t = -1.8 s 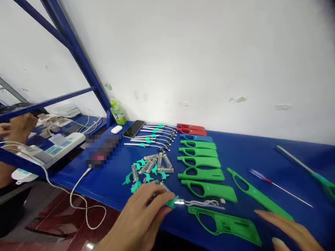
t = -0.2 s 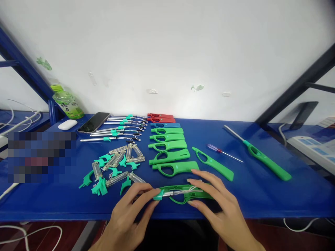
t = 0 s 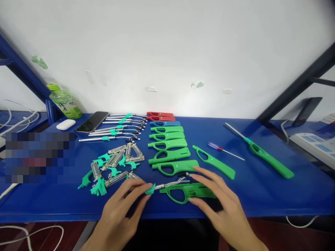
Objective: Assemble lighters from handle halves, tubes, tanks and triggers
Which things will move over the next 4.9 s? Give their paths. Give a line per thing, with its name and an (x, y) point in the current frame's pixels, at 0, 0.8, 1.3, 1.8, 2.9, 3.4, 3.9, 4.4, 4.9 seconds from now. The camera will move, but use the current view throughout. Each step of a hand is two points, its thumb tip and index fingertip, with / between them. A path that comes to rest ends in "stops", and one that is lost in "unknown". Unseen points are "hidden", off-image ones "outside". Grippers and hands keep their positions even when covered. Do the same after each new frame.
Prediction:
metal tube with teal collar and wires: (152, 188) (158, 196) (156, 194) (157, 192) (158, 189) (153, 190) (153, 189) (159, 187) (141, 191)
teal plastic trigger: (132, 165) (132, 165) (132, 165) (132, 165) (132, 165) (132, 165) (134, 166) (177, 192) (184, 192)
left hand: (144, 193)/(153, 186) (146, 202)/(159, 191) (146, 198)/(157, 188) (143, 196)/(158, 187) (142, 195)/(159, 185) (126, 178)/(134, 172) (130, 161)/(129, 165) (156, 187)/(171, 188) (161, 191)/(181, 188)
right hand: (193, 196)/(191, 176) (200, 192)/(194, 191) (196, 192)/(189, 188) (195, 193)/(189, 194) (200, 194)/(195, 194) (201, 193)/(195, 194) (198, 194)/(194, 193) stops

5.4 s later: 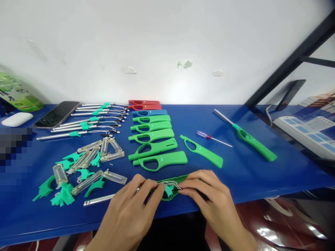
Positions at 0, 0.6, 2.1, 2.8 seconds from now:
metal tube with teal collar and wires: (111, 197) (114, 196) (115, 192) (116, 191)
left hand: (149, 196)/(163, 186) (148, 189)/(165, 191) (145, 188)/(165, 184) (145, 186)/(164, 183)

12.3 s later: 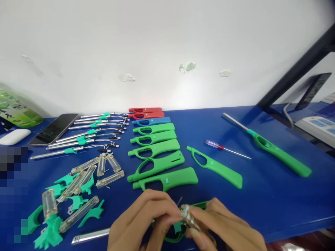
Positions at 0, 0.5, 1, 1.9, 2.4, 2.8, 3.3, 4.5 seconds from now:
clear plastic fuel tank: hidden hidden (214, 199) (203, 205) (201, 206) (206, 204) stops

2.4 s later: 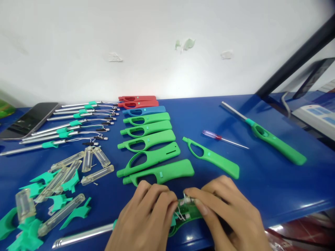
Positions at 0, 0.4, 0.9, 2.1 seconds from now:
left hand: (167, 206)/(175, 208) (164, 210)/(177, 205) (163, 211)/(177, 206) (168, 208)/(178, 202)

